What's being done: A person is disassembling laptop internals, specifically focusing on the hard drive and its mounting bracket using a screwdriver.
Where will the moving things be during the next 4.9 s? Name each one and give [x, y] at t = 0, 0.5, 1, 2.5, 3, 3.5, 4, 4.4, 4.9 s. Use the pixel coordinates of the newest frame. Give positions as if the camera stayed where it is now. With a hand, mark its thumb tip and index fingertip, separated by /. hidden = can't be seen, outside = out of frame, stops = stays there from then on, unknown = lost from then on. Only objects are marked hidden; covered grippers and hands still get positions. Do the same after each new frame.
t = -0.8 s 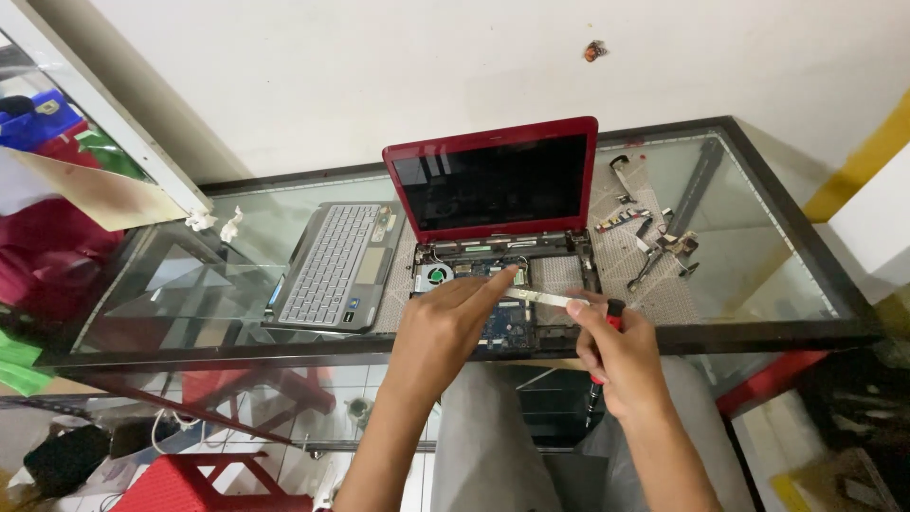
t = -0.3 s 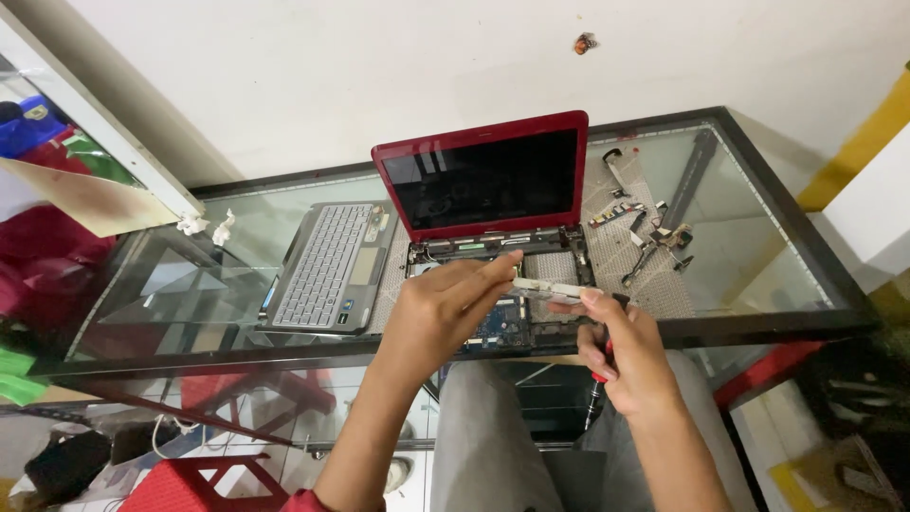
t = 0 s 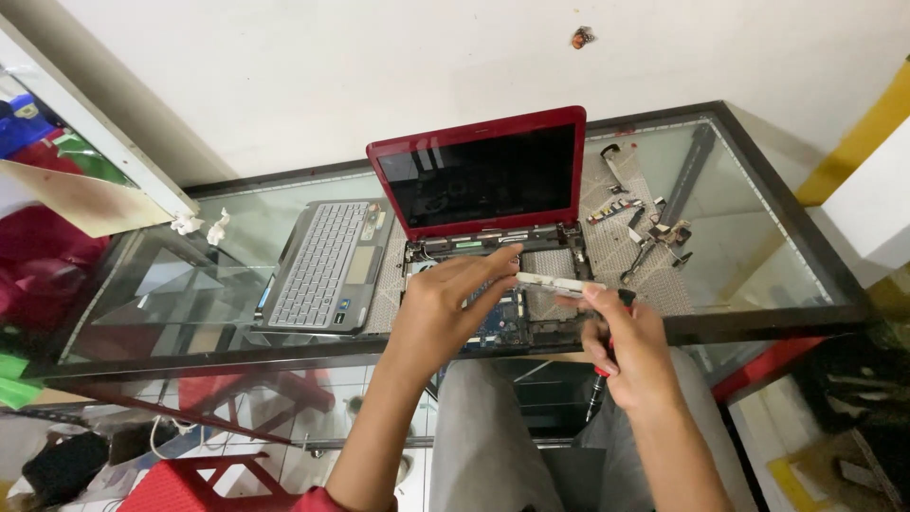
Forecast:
hard drive in silver metal bracket: [557, 286] [566, 281] [565, 284] [560, 280] [542, 287] [540, 294] [551, 307] stops
red and black screwdriver: [606, 360] [618, 344] [626, 330] [613, 360] [601, 358] [608, 331] [627, 311] [608, 310] [600, 314]
left hand: [513, 281]/[524, 250] [521, 274]/[517, 243] [520, 278]/[510, 240] [536, 299]/[512, 236] [514, 301]/[506, 282] [512, 312]/[508, 296] [525, 319]/[525, 303] stops
right hand: [588, 279]/[573, 299] [589, 286]/[593, 284] [585, 290]/[599, 273] [602, 283]/[585, 288] [593, 291]/[581, 293] [638, 292]/[607, 305] [708, 310]/[668, 300] [671, 310]/[636, 302] [658, 309]/[626, 303]

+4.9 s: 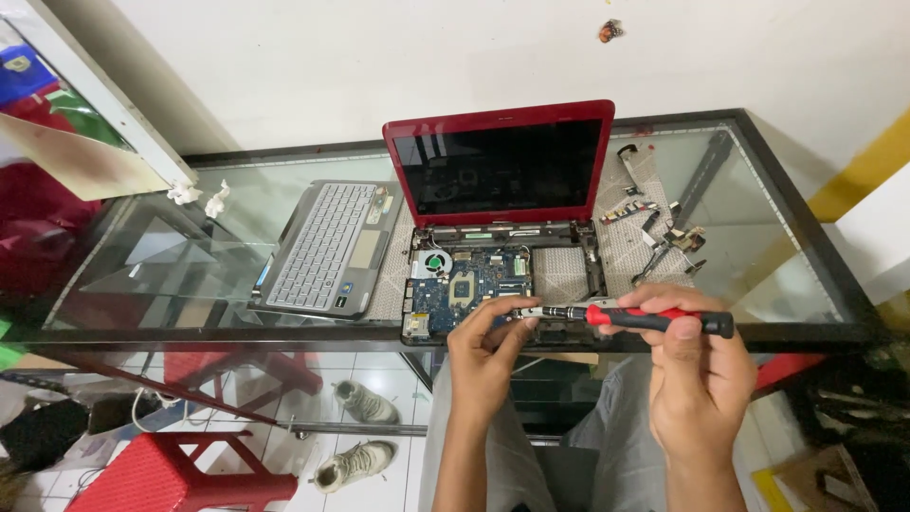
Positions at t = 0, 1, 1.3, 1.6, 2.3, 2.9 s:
right hand: [685, 318]/[648, 309] [689, 314]/[652, 306] [690, 313]/[651, 306] [694, 301]/[656, 303] [701, 309]/[660, 304] [694, 303]/[654, 305]

